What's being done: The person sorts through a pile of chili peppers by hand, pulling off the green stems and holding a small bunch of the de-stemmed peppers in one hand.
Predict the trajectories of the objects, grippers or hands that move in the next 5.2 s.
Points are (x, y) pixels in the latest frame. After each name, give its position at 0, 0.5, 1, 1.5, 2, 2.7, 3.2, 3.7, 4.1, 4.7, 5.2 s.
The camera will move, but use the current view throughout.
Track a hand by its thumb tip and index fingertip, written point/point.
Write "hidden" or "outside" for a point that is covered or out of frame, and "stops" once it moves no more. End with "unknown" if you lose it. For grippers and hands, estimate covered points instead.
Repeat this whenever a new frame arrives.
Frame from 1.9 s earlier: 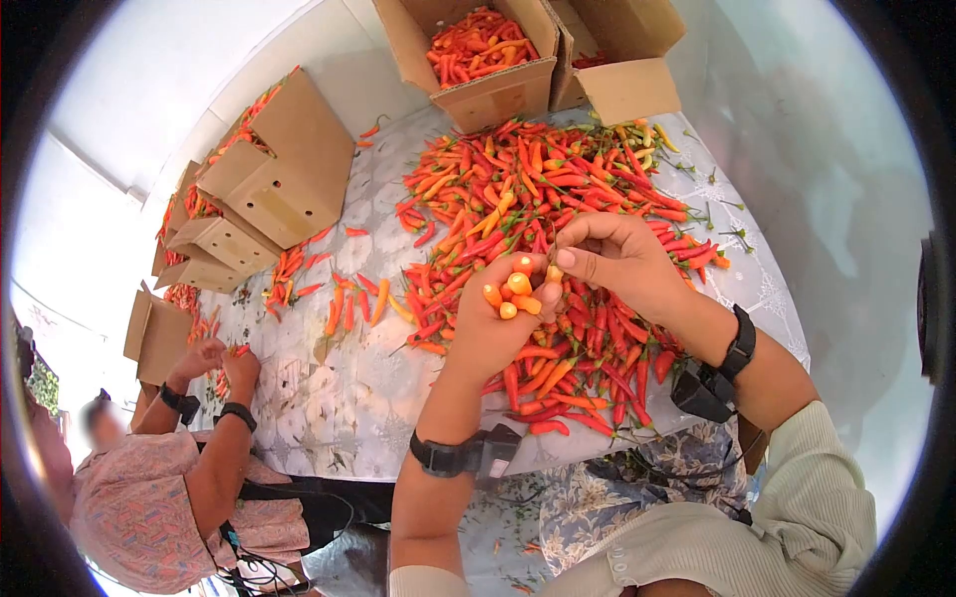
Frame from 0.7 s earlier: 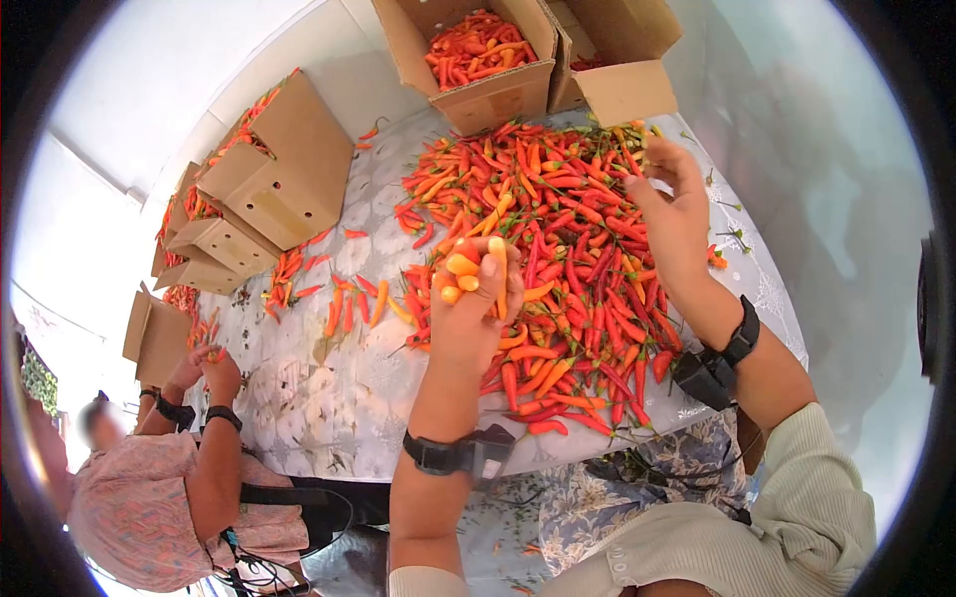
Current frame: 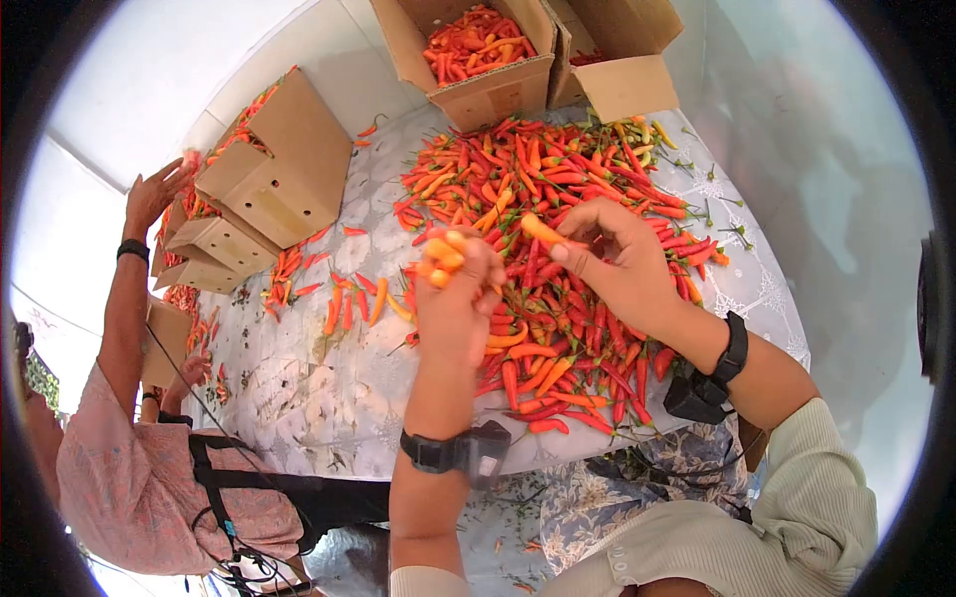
bunch of orange chili peppers: (444, 258) (489, 268) (448, 260) (475, 264) (483, 265) (519, 287) (529, 291) (500, 270) (446, 261) stops
yellow-orange chili pepper: (545, 233) (509, 255) hidden hidden hidden hidden hidden hidden hidden hidden hidden
orange chili pepper: hidden hidden hidden hidden (553, 279) (561, 273) (571, 280) (536, 256) hidden hidden hidden
left hand: (471, 238)/(473, 236) (526, 260)/(517, 253) (480, 243)/(474, 242) (513, 253)/(497, 245) (519, 255)/(507, 247) (562, 290)/(549, 265) (568, 301)/(556, 271) (541, 274)/(523, 249) (484, 248)/(475, 244) (480, 240)/(484, 250) (487, 242)/(483, 238)
right hand: (555, 250)/(566, 239) (541, 290)/(551, 282) (584, 345)/(583, 317) (571, 248)/(588, 238) (571, 269)/(570, 251) (563, 247)/(571, 260) (566, 245)/(573, 265) (639, 154)/(644, 158) (701, 126)/(725, 100) (535, 366)/(528, 344) (546, 282)/(555, 257)

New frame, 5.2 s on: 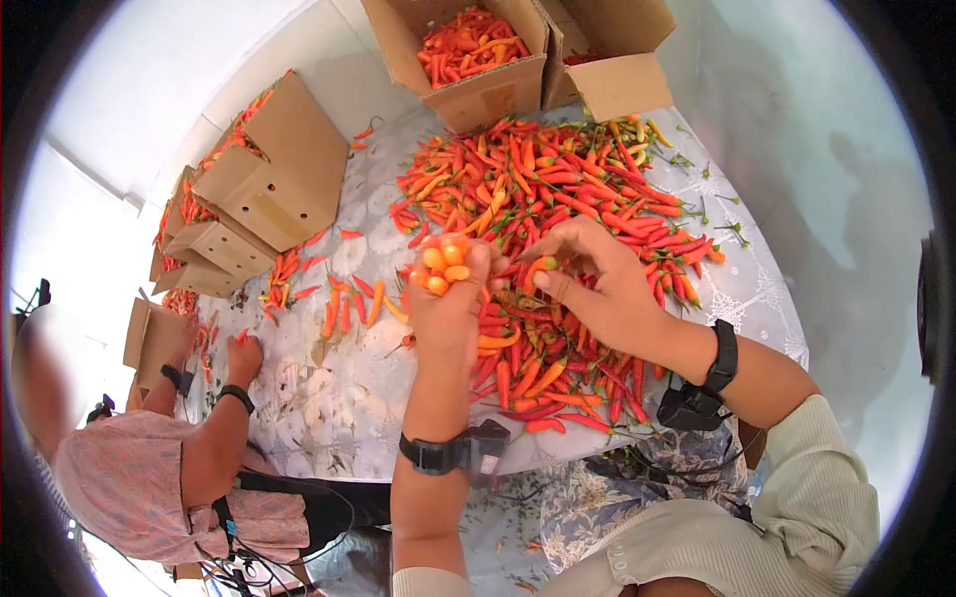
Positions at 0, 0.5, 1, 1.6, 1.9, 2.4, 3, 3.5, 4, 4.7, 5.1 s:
bunch of orange chili peppers: (442, 266) (494, 273) (501, 278) (503, 281) (498, 274) (459, 264) (459, 263) (501, 277) (507, 279) (486, 270) (474, 266)
orange chili pepper: (547, 378) (547, 378) (547, 378) (547, 378) (547, 378) (547, 378) (525, 360) (530, 269) (547, 274) (520, 260) hidden
left hand: (480, 244)/(476, 239) (536, 281)/(510, 250) (532, 293)/(524, 257) (543, 294)/(531, 263) (539, 281)/(521, 255) (502, 255)/(488, 246) (503, 255)/(490, 249) (545, 282)/(524, 258) (551, 286)/(534, 269) (536, 276)/(505, 250) (520, 266)/(489, 247)
right hand: (539, 283)/(548, 258) (550, 261)/(550, 254) (550, 260)/(555, 261) (552, 246)/(560, 266) (564, 224)/(565, 240) (628, 156)/(643, 121) (553, 353)/(547, 333) (551, 262)/(555, 253) (552, 250)/(559, 264) (619, 164)/(631, 141) (603, 341)/(591, 322)

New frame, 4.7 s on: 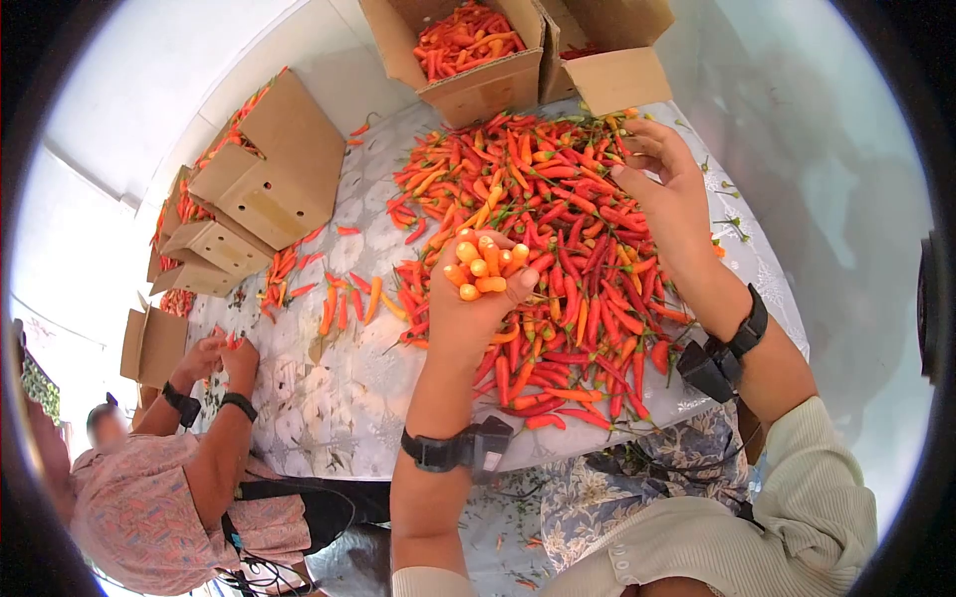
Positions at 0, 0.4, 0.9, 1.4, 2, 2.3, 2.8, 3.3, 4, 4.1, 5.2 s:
bunch of orange chili peppers: (484, 266) (471, 261) (468, 260) (467, 258) (489, 268) (491, 269) (503, 275) (505, 277) (491, 264) (483, 263) (408, 264)
orange chili pepper: hidden hidden hidden hidden (523, 256) (530, 257) (549, 269) (552, 271) (536, 257) (525, 251) hidden
left hand: (535, 271)/(503, 245) (518, 262)/(486, 242) (515, 256)/(486, 242) (508, 255)/(488, 236) (532, 269)/(505, 246) (533, 275)/(510, 248) (545, 282)/(519, 250) (545, 286)/(521, 254) (531, 271)/(506, 244) (525, 265)/(499, 240) (450, 240)/(431, 225)
right hand: (618, 158)/(630, 135) (602, 337)/(590, 318) (587, 327)/(580, 302) (572, 309)/(564, 296) (546, 264)/(548, 250) (549, 260)/(551, 248) (554, 242)/(559, 252) (558, 233)/(559, 243) (597, 192)/(600, 181) (615, 174)/(616, 156) (541, 293)/(540, 278)

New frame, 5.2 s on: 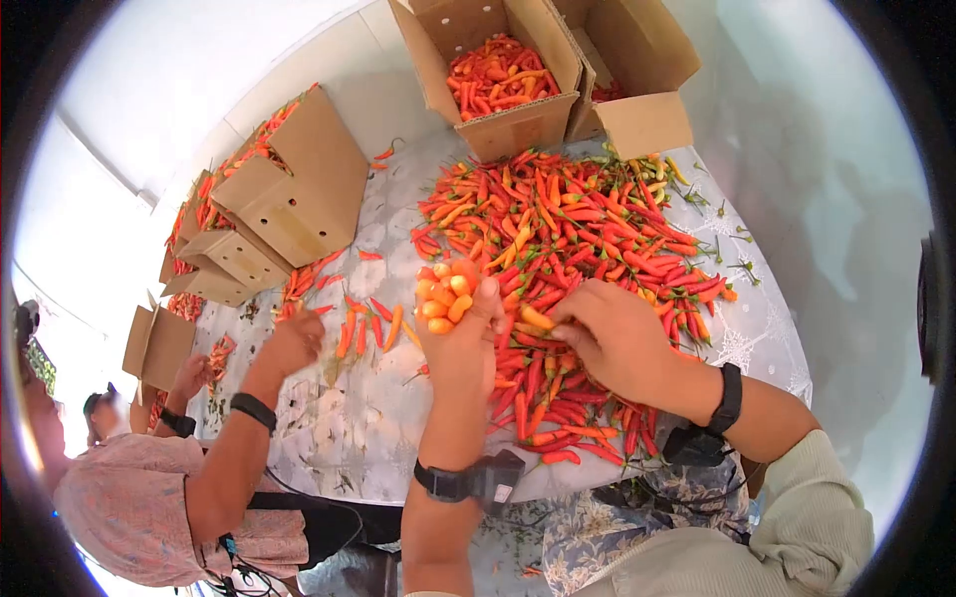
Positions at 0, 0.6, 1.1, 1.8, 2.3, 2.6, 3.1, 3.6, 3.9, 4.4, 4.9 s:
bunch of orange chili peppers: (444, 298) (501, 299) (523, 312) (533, 317) (487, 295) (475, 297) (478, 296) (522, 306) (524, 310) (532, 317) (536, 324)
yellow-orange chili pepper: (536, 318) (539, 285) (564, 308) (573, 317) (521, 287) (501, 290) hidden hidden hidden hidden hidden
orange chili pepper: hidden hidden hidden hidden hidden hidden (573, 334) (556, 306) (559, 314) (566, 330) (569, 339)
left hand: (486, 279)/(467, 262) (544, 300)/(521, 276) (574, 329)/(545, 291) (580, 339)/(554, 301) (538, 303)/(507, 271) (523, 304)/(494, 270) (520, 292)/(503, 272) (567, 321)/(542, 285) (575, 325)/(540, 289) (582, 343)/(548, 296) (583, 353)/(552, 306)
right hand: (567, 333)/(567, 319) (567, 327)/(570, 308) (584, 304)/(585, 298) (586, 279)/(595, 312) (660, 218)/(665, 200) (575, 395)/(573, 374) (573, 328)/(574, 318) (584, 307)/(583, 291) (581, 315)/(584, 302) (581, 311)/(589, 313) (578, 311)/(585, 319)

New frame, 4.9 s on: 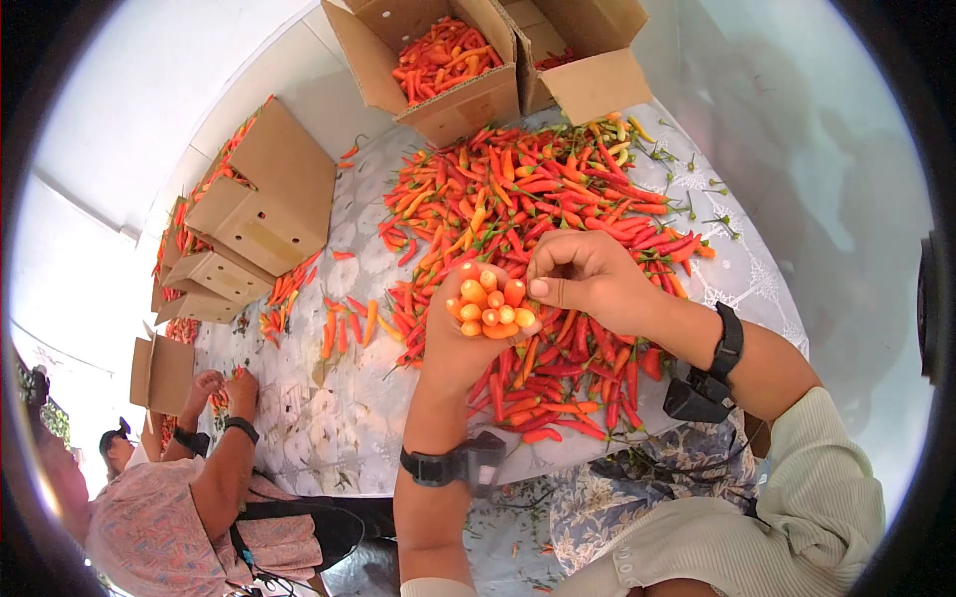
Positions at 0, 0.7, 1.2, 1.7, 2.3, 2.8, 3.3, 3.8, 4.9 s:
bunch of orange chili peppers: (488, 304) (449, 283) (424, 278) (447, 273) (482, 284) (489, 291) (497, 293) (496, 294) (450, 275)
orange chili pepper: (524, 316) (476, 280) hidden hidden hidden hidden hidden hidden hidden
orange chili pepper: hidden hidden hidden (521, 346) (521, 289) (531, 296) (536, 303) (537, 306) (482, 274)
left hand: (541, 329)/(503, 284) (491, 286)/(479, 257) (463, 281)/(441, 251) (482, 285)/(455, 247) (532, 304)/(491, 251) (537, 315)/(497, 258) (541, 320)/(502, 256) (542, 323)/(502, 259) (495, 294)/(454, 245)
right hand: (529, 287)/(539, 294) (622, 155)/(623, 152) (538, 363)/(524, 356) (518, 335)/(515, 323) (530, 269)/(536, 271) (529, 265)/(537, 283) (529, 269)/(547, 289) (531, 267)/(543, 290) (572, 231)/(561, 223)

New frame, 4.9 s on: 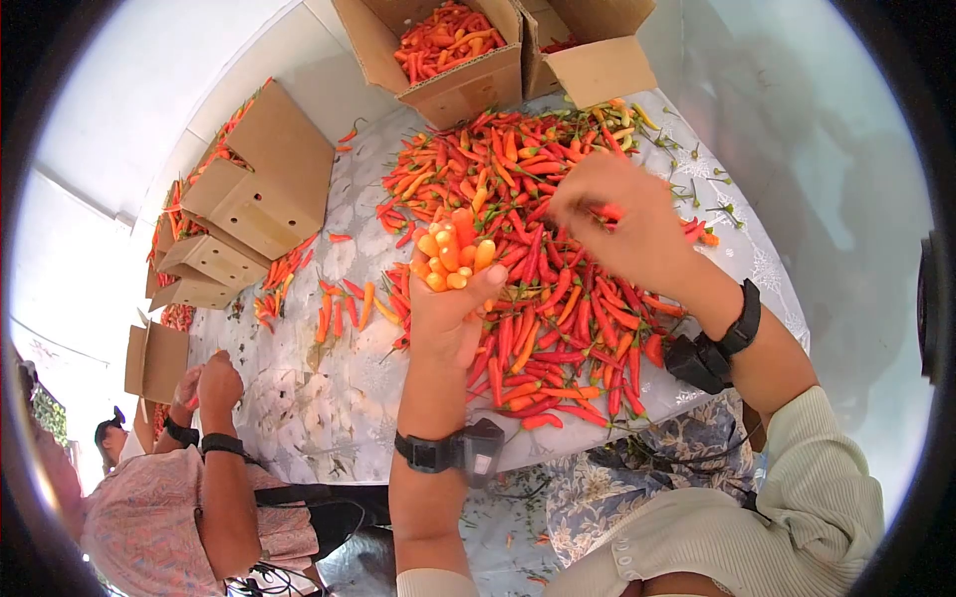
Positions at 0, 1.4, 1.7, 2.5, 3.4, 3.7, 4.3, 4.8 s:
bunch of orange chili peppers: (451, 254) (445, 255) (474, 261) (481, 260) (480, 265) (442, 255) (428, 257) (426, 257)
slender orange chili pepper: hidden (519, 265) (522, 251) (531, 256) (530, 265) (483, 241) (464, 242) (458, 240)
left hand: (497, 273)/(455, 224) (487, 252)/(462, 227) (522, 264)/(482, 230) (525, 270)/(484, 233) (528, 283)/(492, 233) (488, 258)/(459, 229) (477, 256)/(443, 228) (473, 255)/(438, 228)
right hand: (577, 211)/(567, 202) (533, 243)/(532, 237) (538, 235)/(534, 237) (548, 254)/(557, 250) (541, 227)/(546, 249) (565, 191)/(575, 194) (524, 353)/(509, 344) (516, 315)/(505, 300)

